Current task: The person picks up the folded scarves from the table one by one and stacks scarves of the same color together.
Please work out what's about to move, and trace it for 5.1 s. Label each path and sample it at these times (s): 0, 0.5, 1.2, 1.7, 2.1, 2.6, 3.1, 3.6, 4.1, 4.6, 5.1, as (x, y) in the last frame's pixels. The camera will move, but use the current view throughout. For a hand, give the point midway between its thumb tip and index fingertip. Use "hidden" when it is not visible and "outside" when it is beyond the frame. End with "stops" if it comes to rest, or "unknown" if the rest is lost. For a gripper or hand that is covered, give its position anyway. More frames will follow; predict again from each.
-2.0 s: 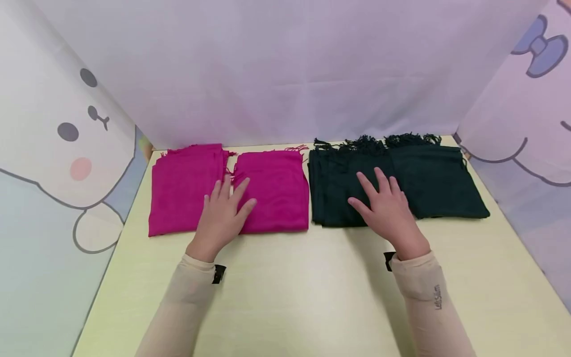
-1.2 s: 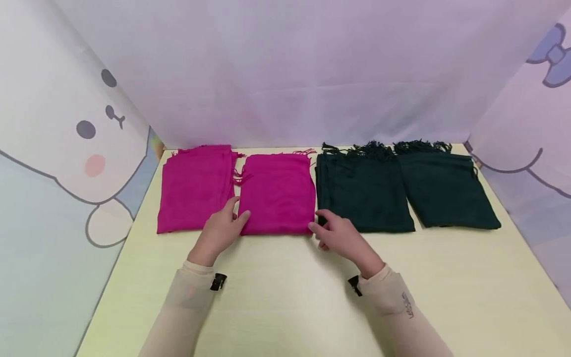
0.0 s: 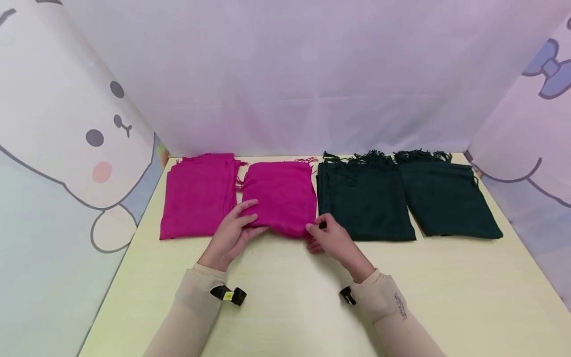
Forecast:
folded magenta scarf: (279, 198) (278, 193) (278, 197) (277, 202) (276, 205) stops
left hand: (255, 209) (251, 200) (253, 220) (254, 230) (253, 237) (253, 241) (234, 231) (195, 216) (158, 221) (166, 209) (171, 204)
right hand: (309, 227) (302, 228) (299, 217) (300, 228) (299, 234) (300, 238) (317, 240) (298, 231) (263, 236) (250, 232) (230, 230)

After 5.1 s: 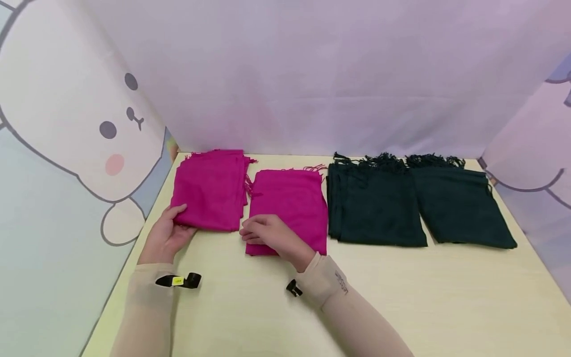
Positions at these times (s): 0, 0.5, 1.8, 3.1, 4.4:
left hand: (180, 200) (183, 202) (178, 200) (175, 200) (175, 188)
right hand: (240, 229) (223, 229) (223, 196) (224, 192) (236, 183)

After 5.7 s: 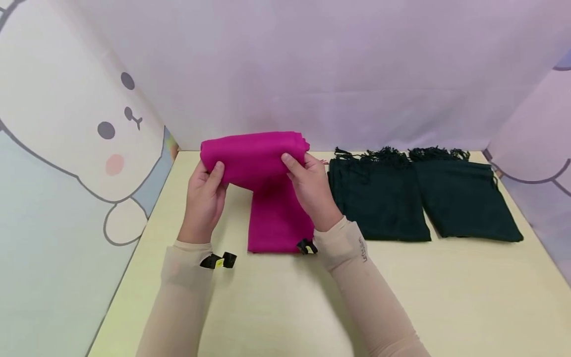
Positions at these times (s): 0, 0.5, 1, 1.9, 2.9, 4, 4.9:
folded magenta scarf: (254, 159) (279, 144) (296, 128) (289, 187) (288, 211) stops
left hand: (220, 155) (246, 141) (263, 127) (259, 187) (261, 242) (335, 220) (335, 219)
right hand: (282, 151) (306, 137) (324, 118) (314, 184) (313, 252) (411, 233) (417, 220)

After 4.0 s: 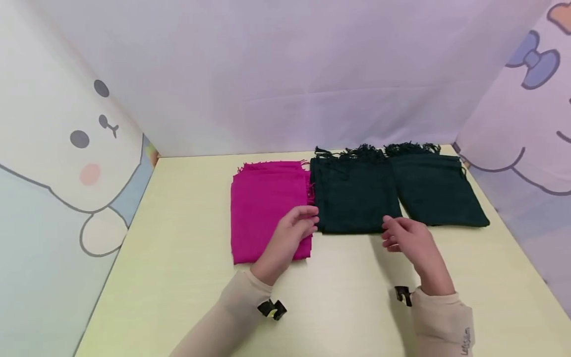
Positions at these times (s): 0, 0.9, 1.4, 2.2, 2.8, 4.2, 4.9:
folded dark green scarf: (354, 194) (354, 195) (353, 191) (355, 189) (357, 192) (362, 210) (360, 209)
left hand: (315, 216) (316, 216) (323, 218) (329, 207) (336, 210) (339, 234) (345, 241)
right hand: (387, 224) (393, 212) (385, 194) (402, 198) (406, 213) (413, 235) (430, 234)

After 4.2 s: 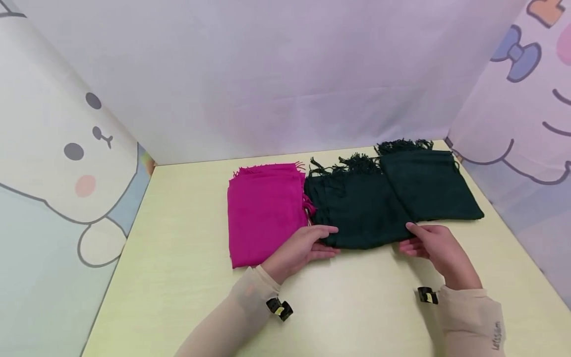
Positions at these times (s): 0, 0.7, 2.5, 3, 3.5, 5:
left hand: (335, 232) (341, 239) (411, 217) (418, 215) (429, 211) (432, 204)
right hand: (409, 230) (425, 229) (487, 220) (484, 219) (480, 220) (464, 213)

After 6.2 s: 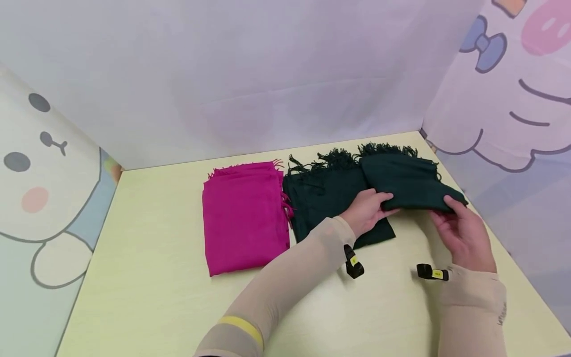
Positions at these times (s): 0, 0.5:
folded dark green scarf: (410, 182) (431, 183)

